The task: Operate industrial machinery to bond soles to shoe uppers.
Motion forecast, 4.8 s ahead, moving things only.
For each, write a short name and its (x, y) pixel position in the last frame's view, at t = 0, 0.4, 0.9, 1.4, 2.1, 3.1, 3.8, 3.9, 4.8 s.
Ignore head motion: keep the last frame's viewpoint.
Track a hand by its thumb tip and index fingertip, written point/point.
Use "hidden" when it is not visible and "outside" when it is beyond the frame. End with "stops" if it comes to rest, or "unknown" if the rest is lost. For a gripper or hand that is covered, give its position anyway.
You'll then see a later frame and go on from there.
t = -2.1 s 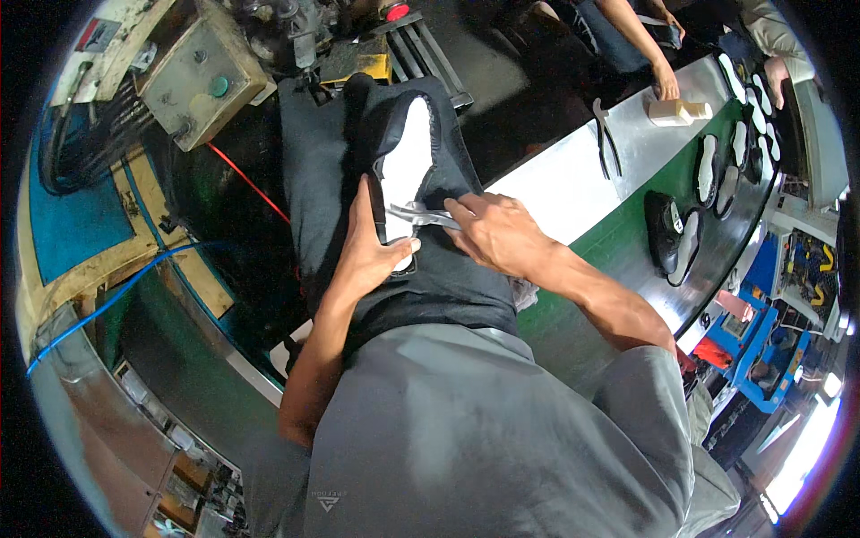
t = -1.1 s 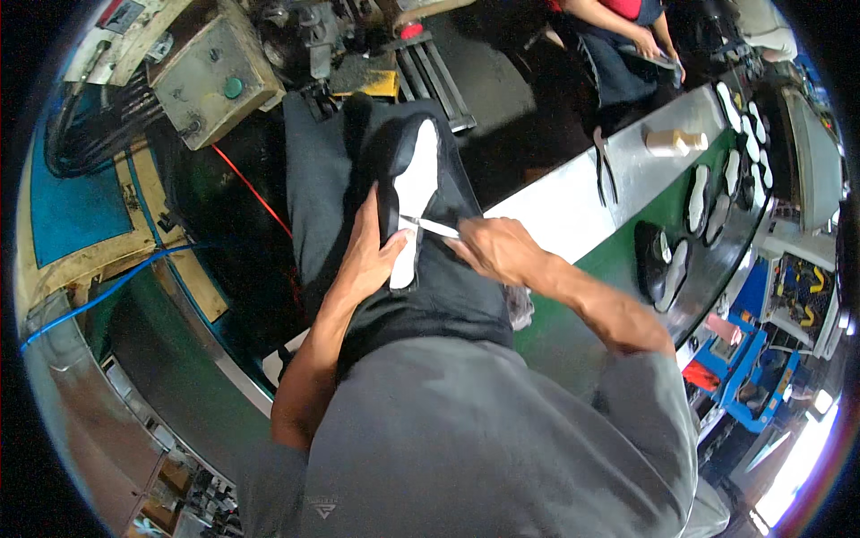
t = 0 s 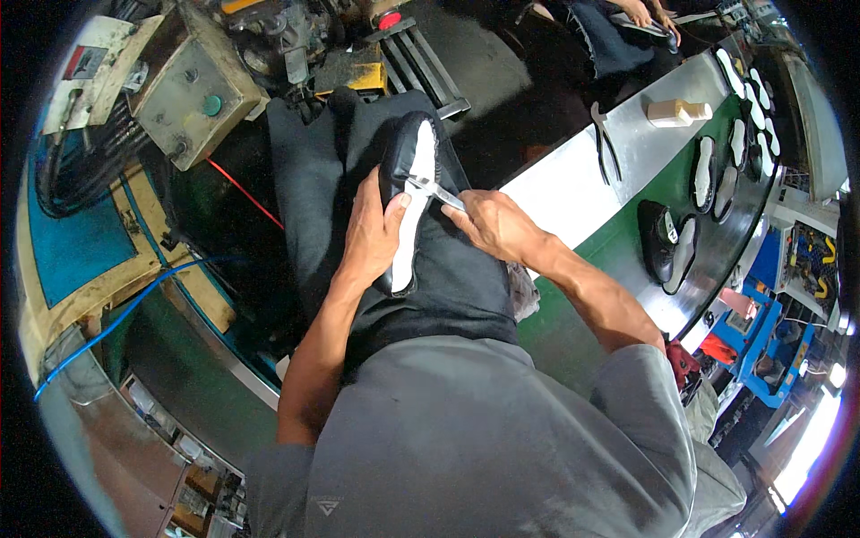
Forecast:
black shoe with white insole: (410, 198) (409, 200) (397, 205) (395, 202) (415, 208) (358, 62) outside outside outside
metal lasting pliers: (445, 198) (468, 178) (414, 206) (440, 177) (517, 218) hidden (541, 241) stops
left hand: (399, 197)/(377, 167) (404, 179)/(388, 160) (408, 226)/(377, 176) (409, 221)/(377, 172) (415, 236)/(400, 176) (303, 166)/(305, 156) (351, 105)/(334, 84) (353, 104)/(338, 84) (326, 140)/(321, 124)
right hand: (448, 214)/(468, 216) (467, 199)/(481, 200) (421, 218)/(443, 216) (443, 205)/(453, 184) (518, 244)/(533, 228) (414, 179)/(396, 95) (234, 4)/outside (233, 5)/outside (210, 24)/outside

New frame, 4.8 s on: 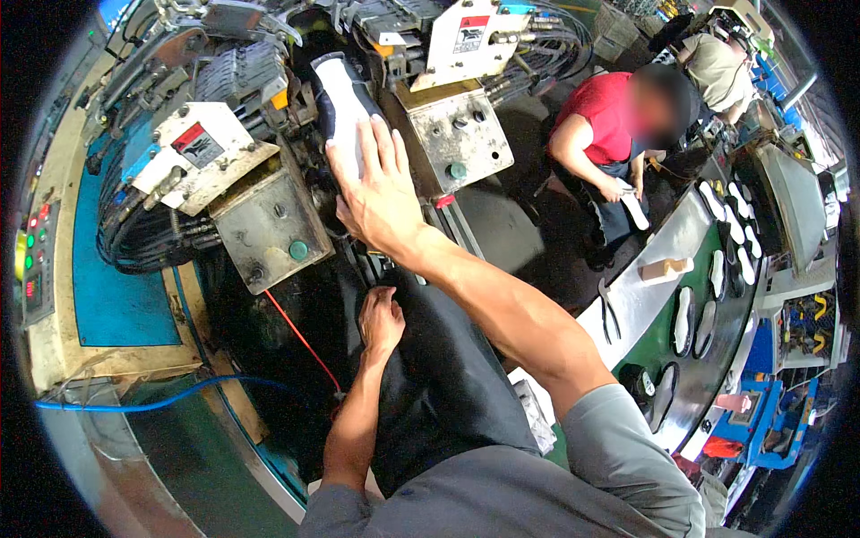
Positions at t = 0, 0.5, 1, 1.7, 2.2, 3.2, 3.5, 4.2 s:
black shoe with white insole: (348, 118) (328, 74) (311, 45) (325, 59) stops
black shoe with white insole: (637, 385) (637, 385) (637, 385) (637, 385) (636, 397) (533, 401) (492, 417) (491, 416)
left hand: (394, 306)/(391, 291) (393, 309)/(392, 297) (403, 309)/(400, 297) (389, 301)/(391, 293) (377, 298)/(382, 291) (516, 347)/(502, 305) (445, 350)/(435, 328) (457, 353)/(452, 330)
right hand: (341, 192)/(335, 143) (316, 138)/(312, 83) (291, 98)/(294, 54) (539, 406)/(542, 409) (621, 408)/(642, 394) (530, 353)/(492, 354) (474, 374)/(474, 337) (457, 378)/(469, 335)

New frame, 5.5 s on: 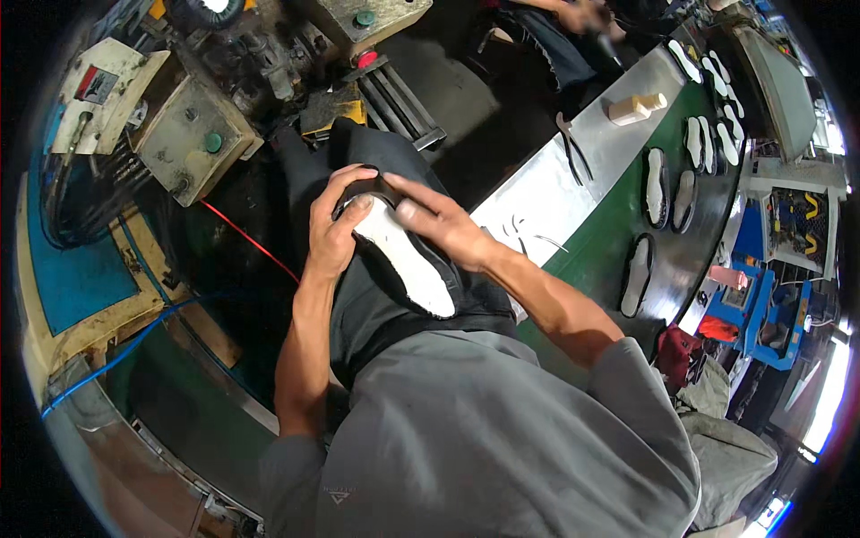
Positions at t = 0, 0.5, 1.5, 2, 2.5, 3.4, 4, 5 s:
black shoe with white insole: (402, 249) (410, 251) (409, 258) (393, 228) (404, 236) (397, 240) (404, 238) (415, 241)
metal lasting pliers: (528, 238) (528, 238) (528, 238) (528, 238) (528, 238) (528, 252) (448, 248) (433, 279)
left hand: (369, 199)/(372, 176) (383, 193)/(379, 173) (377, 195)/(376, 176) (319, 201)/(316, 180) (333, 249)/(328, 226) (361, 263)/(347, 258) (380, 283)/(369, 259) (394, 280)/(381, 250)
right hand: (398, 208)/(388, 183) (399, 203)/(406, 207) (410, 215)/(403, 203) (445, 226)/(444, 200) (517, 227)/(532, 203) (524, 270)/(536, 254) (459, 269)/(473, 292) (448, 294)/(468, 286)

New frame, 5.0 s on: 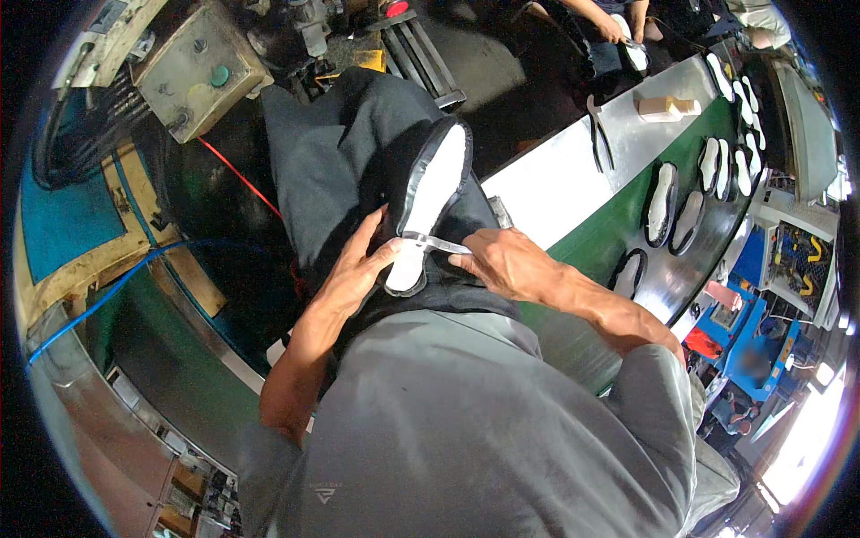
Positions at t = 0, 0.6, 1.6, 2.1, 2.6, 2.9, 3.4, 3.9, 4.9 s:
black shoe with white insole: outside outside outside outside outside outside outside (197, 156) (222, 99)
black shoe with white insole: (429, 202) (426, 204) (436, 202) (416, 170) (417, 144) (449, 115) outside outside hidden
metal lasting pliers: (443, 245) (446, 251) (527, 219) hidden hidden hidden (529, 221) stops
left hand: (399, 241)/(387, 207) (402, 252)/(387, 210) (374, 243)/(402, 177) (347, 126)/(350, 104) (364, 101)/(365, 89) (247, 12)/(257, 8) outside (171, 211)/(192, 143) (257, 146)/(190, 119)
right hand: (456, 263)/(477, 258) (456, 280)/(460, 261) (525, 236)/(539, 223) (448, 189)/(453, 182) (435, 228)/(412, 186) (452, 198)/(446, 149) outside outside unknown

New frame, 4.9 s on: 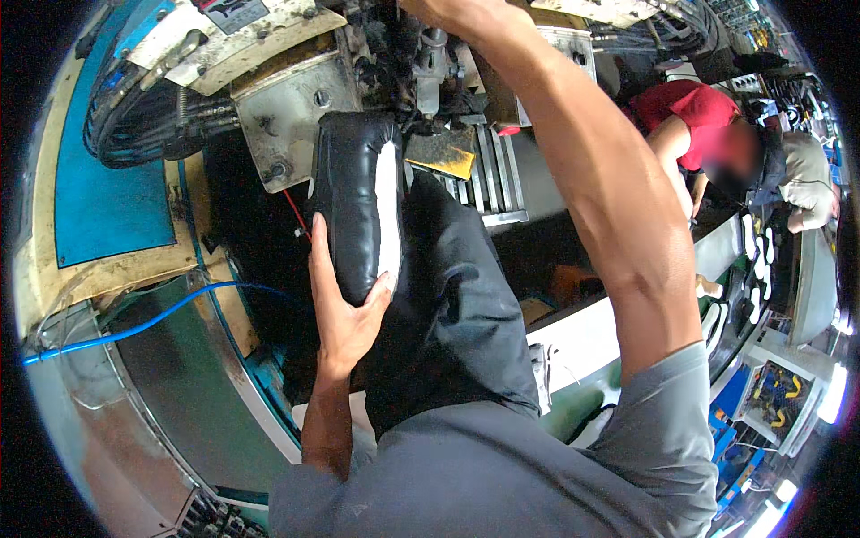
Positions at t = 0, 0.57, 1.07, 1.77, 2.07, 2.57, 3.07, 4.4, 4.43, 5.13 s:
black shoe with white insole: (359, 204) (347, 231) (398, 289) (452, 278) (346, 307) hidden hidden hidden hidden hidden
black shoe with white insole: (605, 425) (605, 425) (605, 425) (605, 425) (605, 425) (605, 425) (605, 425) (548, 307) (537, 309) (491, 330)
left hand: (385, 273)/(321, 214) (380, 306)/(306, 262) (416, 357)/(365, 308) (464, 359)/(436, 321) (362, 347)/(314, 315) (204, 294)/(190, 280) (483, 286)/(484, 292) (554, 362)/(555, 312) (542, 364)/(541, 310) (492, 381)/(490, 328)
right hand: (398, 10)/outside (336, 246)/(380, 145) (425, 312)/(423, 283) (472, 347)/(457, 313) (490, 321)/(475, 306) (495, 318)/(481, 302) (592, 441)/(597, 442) (542, 393)/(569, 359) (530, 387)/(560, 348) (518, 374)/(520, 343)

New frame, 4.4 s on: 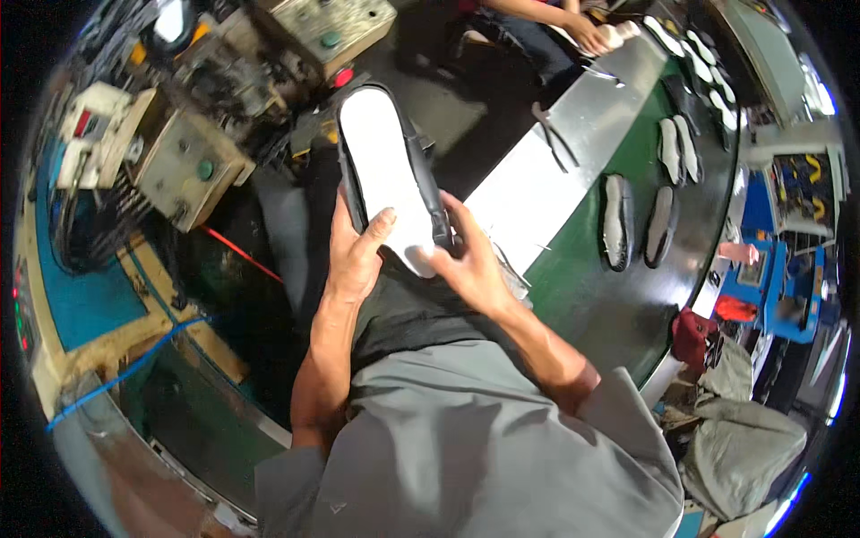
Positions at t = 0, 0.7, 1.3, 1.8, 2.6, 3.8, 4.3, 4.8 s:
black shoe with white insole: (391, 179) (379, 237) (374, 242) (370, 232) (369, 239) (386, 238) stops
left hand: (387, 210)/(372, 169) (384, 270)/(363, 224) (345, 190)/(334, 166) (351, 192)/(343, 168) (335, 198)/(326, 172) (326, 207)/(331, 182) (355, 196)/(346, 171) (389, 273)/(366, 237)
right hand: (418, 250)/(440, 199) (414, 250)/(420, 228) (425, 267)/(417, 221) (359, 220)/(366, 171) (348, 229)/(354, 173) (361, 215)/(352, 169) (370, 207)/(360, 170) (418, 265)/(425, 223)

